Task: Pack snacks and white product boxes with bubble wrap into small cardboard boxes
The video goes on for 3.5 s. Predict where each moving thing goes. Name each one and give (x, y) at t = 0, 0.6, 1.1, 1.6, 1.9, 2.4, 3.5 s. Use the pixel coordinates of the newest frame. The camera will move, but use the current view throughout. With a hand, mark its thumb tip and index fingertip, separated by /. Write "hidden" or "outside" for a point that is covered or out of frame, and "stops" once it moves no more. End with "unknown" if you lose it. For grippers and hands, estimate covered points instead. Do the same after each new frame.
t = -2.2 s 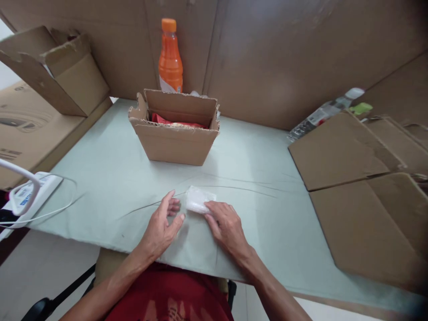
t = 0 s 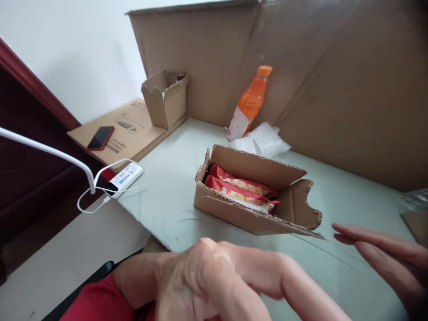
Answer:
cardboard box with red snack packs: (251, 198) (251, 198) (251, 198) (246, 185) (194, 141) (131, 122) (133, 116)

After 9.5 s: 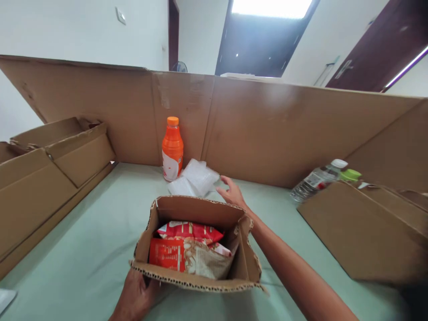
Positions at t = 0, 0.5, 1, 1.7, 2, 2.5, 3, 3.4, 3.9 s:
cardboard box with red and beige snack bags: (195, 248) (196, 243) (185, 249) (185, 217) stops
bubble wrap sheet: (203, 176) (226, 183) outside outside outside hidden outside outside outside
left hand: (158, 270)/(160, 260) (158, 268)/(158, 258) (150, 276)/(147, 248) (156, 241)/(145, 216) outside/(151, 290) outside outside outside outside
right hand: (217, 188)/(217, 179) (245, 182)/(244, 185) outside/(306, 306) (262, 303)/(240, 265) outside outside outside outside outside

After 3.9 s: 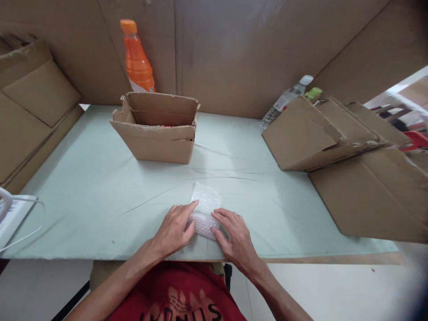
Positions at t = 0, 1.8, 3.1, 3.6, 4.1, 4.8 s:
cardboard box with red and beige snack bags: (158, 130) (162, 164) (162, 166) (113, 140) (71, 98) (68, 100)
bubble wrap sheet: (205, 212) (231, 142) (162, 178) (162, 178) hidden hidden
left hand: (192, 221)/(201, 202) (128, 186)/(138, 184) (125, 197)/(102, 176) (111, 182)/(89, 168) (96, 133)/(77, 125) (104, 138)/(94, 128)
right hand: (215, 228)/(209, 218) (241, 155)/(245, 146) (218, 180)/(217, 173) (146, 149)/(149, 132) (104, 131)/(106, 111) (132, 189)/(130, 176)

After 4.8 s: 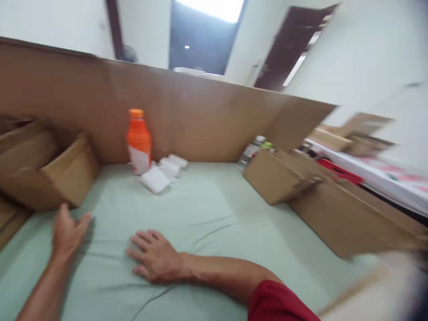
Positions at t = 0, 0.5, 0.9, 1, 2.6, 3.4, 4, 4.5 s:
cardboard box with white product box: (274, 177) (274, 177) hidden hidden (148, 215) (139, 218) (151, 205) (151, 205)
bubble wrap sheet: (155, 179) (155, 179) (155, 179) (155, 179) (165, 166) (209, 221) (215, 249) (217, 256)
left hand: (95, 208)/(81, 197) (184, 262)/(183, 242) outside outside/(256, 315) (129, 245)/(111, 233) (132, 248)/(108, 238) (188, 289)/(180, 262) outside/(214, 287)
right hand: (133, 274)/(128, 253) (269, 192)/(269, 180) unknown

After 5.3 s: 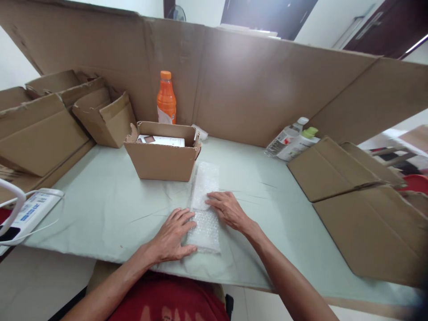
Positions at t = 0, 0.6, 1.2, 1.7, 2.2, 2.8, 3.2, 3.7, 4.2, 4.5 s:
bubble wrap sheet: (205, 210) (205, 206) (207, 187) (201, 200) (201, 199) (189, 214) (190, 220) (189, 226) (185, 206) (204, 132)
left hand: (193, 248)/(198, 226) (178, 249)/(193, 226) (192, 197)/(194, 183) (189, 220)/(198, 206) (188, 211)/(186, 195) (187, 219)/(185, 206) (186, 220)/(186, 215) (183, 229)/(189, 224) (180, 213)/(185, 209) (164, 178)/(169, 174)
right hand: (214, 204)/(204, 202) (225, 245)/(211, 228) (223, 209)/(220, 199) (211, 217)/(203, 214) (207, 219)/(199, 214) (209, 216)/(209, 202) (193, 225)/(194, 220) (200, 223)/(191, 200) (188, 207)/(192, 204) (200, 133)/(205, 129)

